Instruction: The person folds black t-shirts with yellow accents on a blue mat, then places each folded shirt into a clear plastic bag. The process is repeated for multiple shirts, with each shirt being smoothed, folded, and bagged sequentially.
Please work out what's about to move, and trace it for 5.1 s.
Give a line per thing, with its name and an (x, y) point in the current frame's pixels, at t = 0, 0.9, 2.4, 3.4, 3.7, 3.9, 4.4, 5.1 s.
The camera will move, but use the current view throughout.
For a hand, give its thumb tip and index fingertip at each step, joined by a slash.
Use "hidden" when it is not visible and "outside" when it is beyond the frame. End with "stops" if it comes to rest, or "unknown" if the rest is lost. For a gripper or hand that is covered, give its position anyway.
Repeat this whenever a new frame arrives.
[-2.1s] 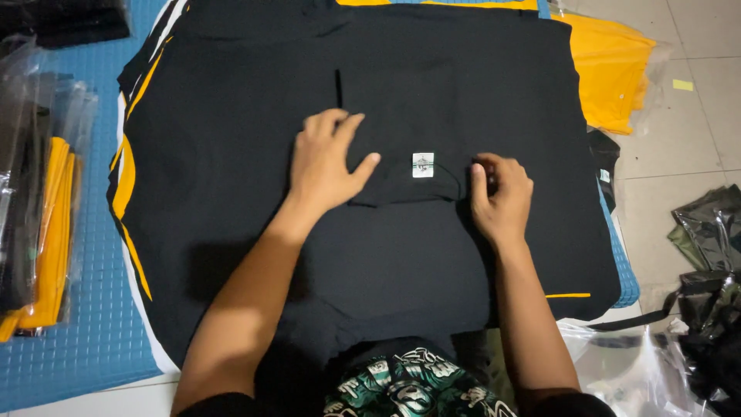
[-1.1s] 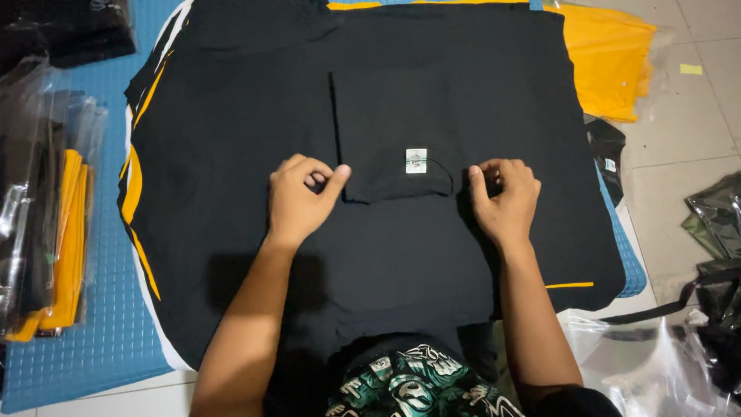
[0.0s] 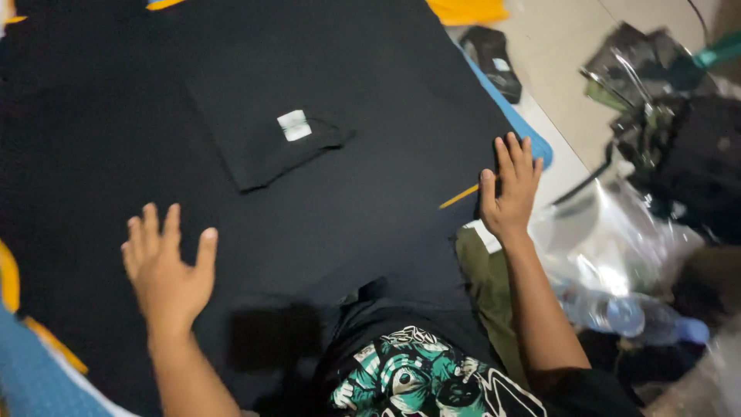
folded black t-shirt: (261, 110) (261, 110) (261, 110) (260, 106) (256, 103) (254, 101) (275, 102) (263, 124)
clear plastic bag: hidden (601, 232) (196, 156) (116, 158) (85, 162) stops
left hand: (210, 235)/(175, 207) (214, 234)/(180, 206) (24, 136)/(130, 127) (48, 189)/outside (155, 157)/(119, 130) (262, 157)/(227, 126) (240, 111)/(200, 107) (254, 136)/(197, 81)
right hand: (489, 172)/(499, 142) (524, 240)/(541, 243) (256, 189)/(261, 184) (280, 86)/(308, 68) (274, 80)/(284, 66) (282, 84)/(285, 63) (295, 70)/(292, 51) (262, 101)/(246, 59)

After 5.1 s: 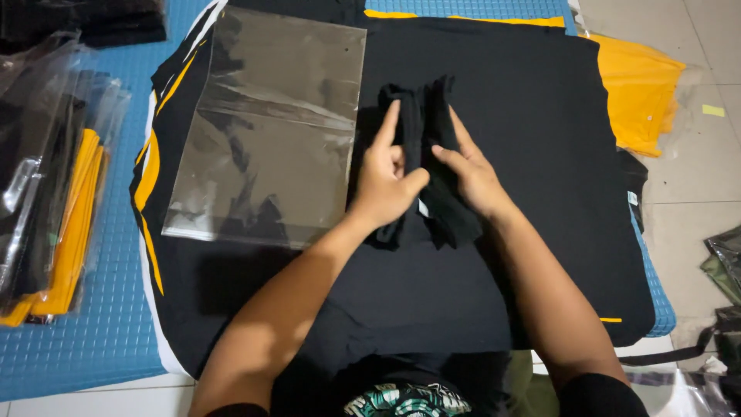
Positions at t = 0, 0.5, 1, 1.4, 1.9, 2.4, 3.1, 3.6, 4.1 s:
folded black t-shirt: (424, 164) (421, 193) (414, 195) (470, 128) (482, 123) (476, 124) (465, 132) (449, 162) (421, 185)
clear plastic bag: (272, 127) (272, 127) (272, 127) (274, 127) (346, 91) (346, 83) (339, 71) (334, 62) (332, 58)
left hand: (415, 174)/(395, 105) (428, 194)/(404, 114) (392, 173)/(413, 106) (286, 166)/(284, 129) (361, 162)/(360, 140) (366, 156)/(367, 160) (371, 165)/(368, 154) (348, 138)/(344, 132) (350, 155)/(340, 125)
right hand: (439, 148)/(444, 106) (416, 202)/(413, 135) (423, 188)/(410, 131) (485, 133)/(489, 90) (496, 122)/(503, 80) (490, 125)/(496, 82) (482, 139)/(483, 82) (470, 167)/(463, 103) (442, 195)/(418, 130)

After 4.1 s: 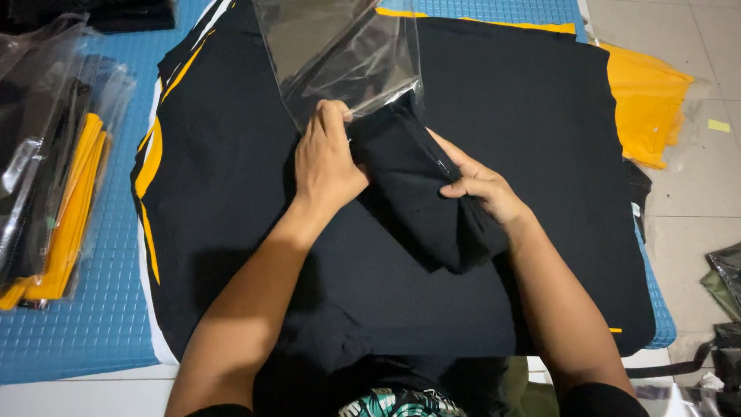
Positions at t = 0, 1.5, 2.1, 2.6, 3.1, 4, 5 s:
folded black t-shirt: (426, 185) (414, 181) (412, 174) (414, 163) (408, 157) (431, 156) (447, 161)
clear plastic bag: (342, 52) (359, 67) (368, 82) (394, 95) (383, 96) (433, 131) (437, 132)
left hand: (355, 152)/(347, 121) (382, 137)/(388, 126) (365, 116)/(256, 86) (411, 151)/(322, 109) (405, 147)/(326, 122) (439, 209)/(363, 141) (396, 166)/(400, 171)
right hand: (447, 196)/(425, 130) (424, 174)/(405, 129) (434, 180)/(413, 127) (436, 164)/(432, 119) (423, 157)/(422, 131) (447, 148)/(445, 116) (465, 163)/(457, 125)

